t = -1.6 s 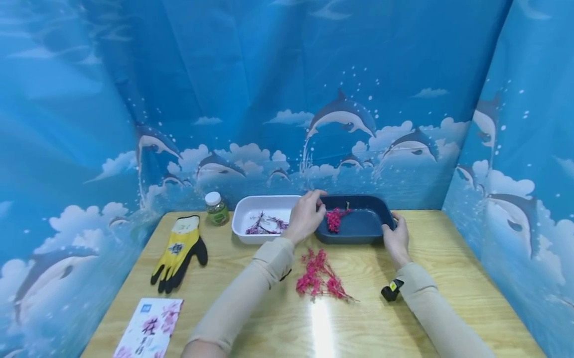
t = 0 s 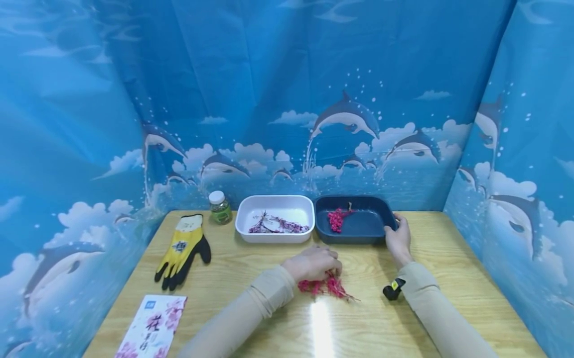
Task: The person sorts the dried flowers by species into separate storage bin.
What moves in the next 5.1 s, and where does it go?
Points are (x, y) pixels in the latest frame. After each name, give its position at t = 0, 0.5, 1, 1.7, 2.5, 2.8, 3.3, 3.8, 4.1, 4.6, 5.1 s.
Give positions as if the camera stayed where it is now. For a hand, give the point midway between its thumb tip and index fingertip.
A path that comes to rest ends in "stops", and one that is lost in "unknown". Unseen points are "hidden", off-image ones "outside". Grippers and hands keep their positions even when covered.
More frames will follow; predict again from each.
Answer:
long-stemmed pink dried flower sprig: (332, 276) (338, 271) (336, 269) (334, 263) (353, 229) (361, 219) (365, 209) (368, 208) (370, 212) (370, 218) (367, 224)
left hand: (332, 278) (339, 269) (338, 265) (334, 257) (353, 233) (358, 222) (363, 211) (366, 210) (369, 215) (368, 222) (367, 222)

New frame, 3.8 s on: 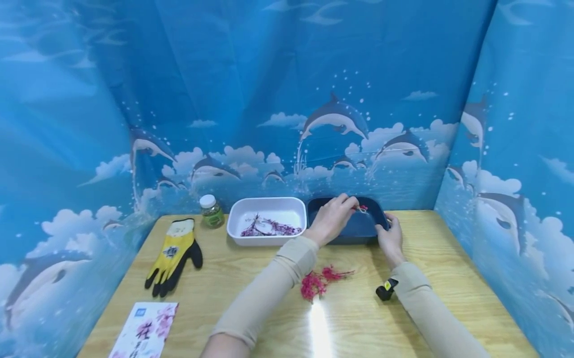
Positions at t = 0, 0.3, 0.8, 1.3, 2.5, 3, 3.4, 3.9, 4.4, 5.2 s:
long-stemmed pink dried flower sprig: (358, 209) (361, 212) (362, 218) (359, 224) (344, 230) stops
bushy pink dried flower sprig: (319, 281) (319, 281) (319, 281) (319, 281) (319, 281) (330, 281) (331, 280) (332, 277) (334, 275) (343, 250)
left hand: (357, 211) (360, 215) (359, 222) (359, 222) (336, 256) (331, 288) (330, 284) (324, 277) (326, 276) (338, 255)

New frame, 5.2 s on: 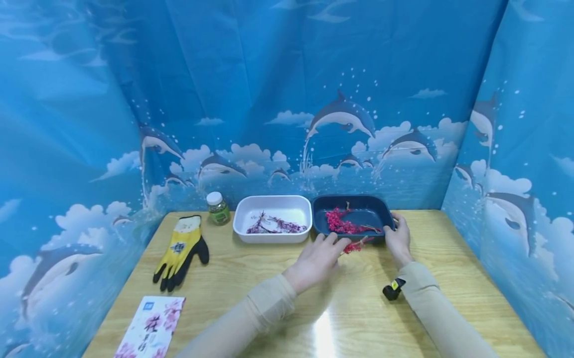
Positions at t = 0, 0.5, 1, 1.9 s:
bushy pink dried flower sprig: (349, 248) (356, 225) (355, 212) (355, 208)
left hand: (344, 253) (346, 230) (348, 216) (347, 212)

